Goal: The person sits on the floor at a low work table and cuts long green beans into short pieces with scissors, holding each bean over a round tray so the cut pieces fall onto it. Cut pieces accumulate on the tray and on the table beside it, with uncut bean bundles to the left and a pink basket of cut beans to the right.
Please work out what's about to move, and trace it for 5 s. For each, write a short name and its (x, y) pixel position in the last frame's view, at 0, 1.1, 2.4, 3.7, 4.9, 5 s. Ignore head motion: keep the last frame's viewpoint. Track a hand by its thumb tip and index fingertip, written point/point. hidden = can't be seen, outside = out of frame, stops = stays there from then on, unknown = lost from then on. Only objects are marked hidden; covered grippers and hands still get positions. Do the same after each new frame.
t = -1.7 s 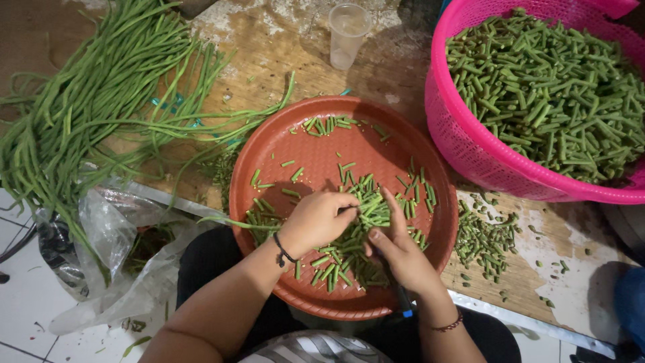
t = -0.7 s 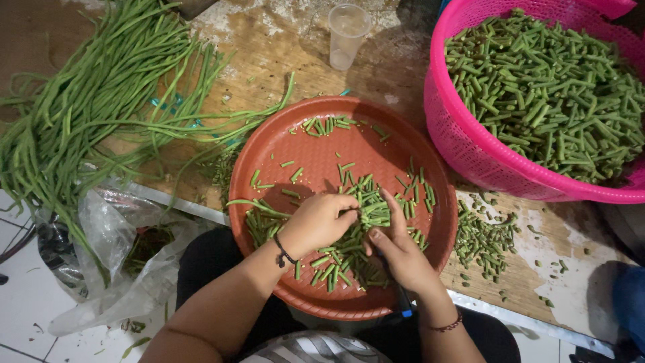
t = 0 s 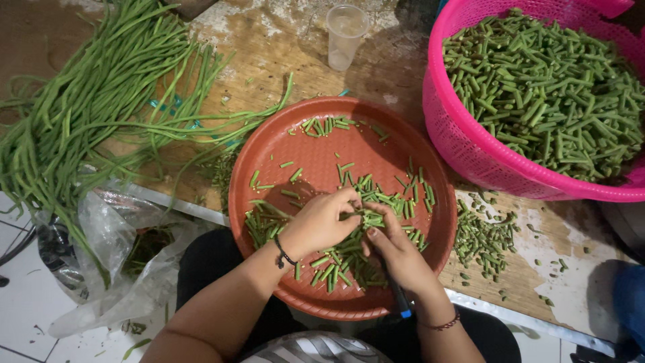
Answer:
small bunch of long green beans: (292, 217) (302, 210) (358, 211) (361, 211) stops
left hand: (359, 216)/(358, 205) (352, 218)/(363, 182) (353, 208)/(357, 211) (355, 211)/(357, 215) (355, 212)/(360, 214) (358, 215)/(362, 218)
right hand: (370, 232)/(365, 208) (372, 229)/(366, 207) (378, 228)/(381, 197) (377, 232)/(385, 194) (369, 234)/(383, 190) (368, 231)/(378, 193)

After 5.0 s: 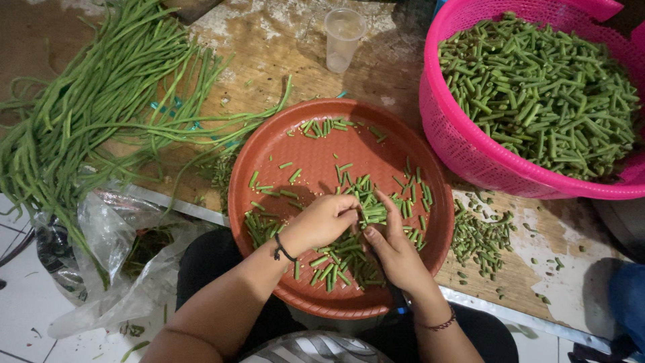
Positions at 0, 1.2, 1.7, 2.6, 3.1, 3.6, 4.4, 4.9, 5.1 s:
black and blue handled cutting tool: (390, 280) (390, 281) (390, 281) (393, 280) (391, 280) (393, 272) (433, 200) (466, 196) (454, 198)
left hand: (357, 215)/(361, 219) (358, 214)/(367, 216) (356, 213)/(360, 214) (354, 213)/(363, 212) (358, 210)/(362, 215) (369, 219)/(369, 221) (349, 185)/(350, 192) (235, 97)/(240, 99) (243, 107)/(242, 106)
right hand: (367, 231)/(377, 194) (367, 234)/(370, 199) (368, 235)/(376, 202) (372, 231)/(374, 207) (368, 231)/(369, 208) (376, 215)/(377, 207) (423, 204)/(431, 198) (450, 195)/(465, 184) (436, 197)/(447, 178)

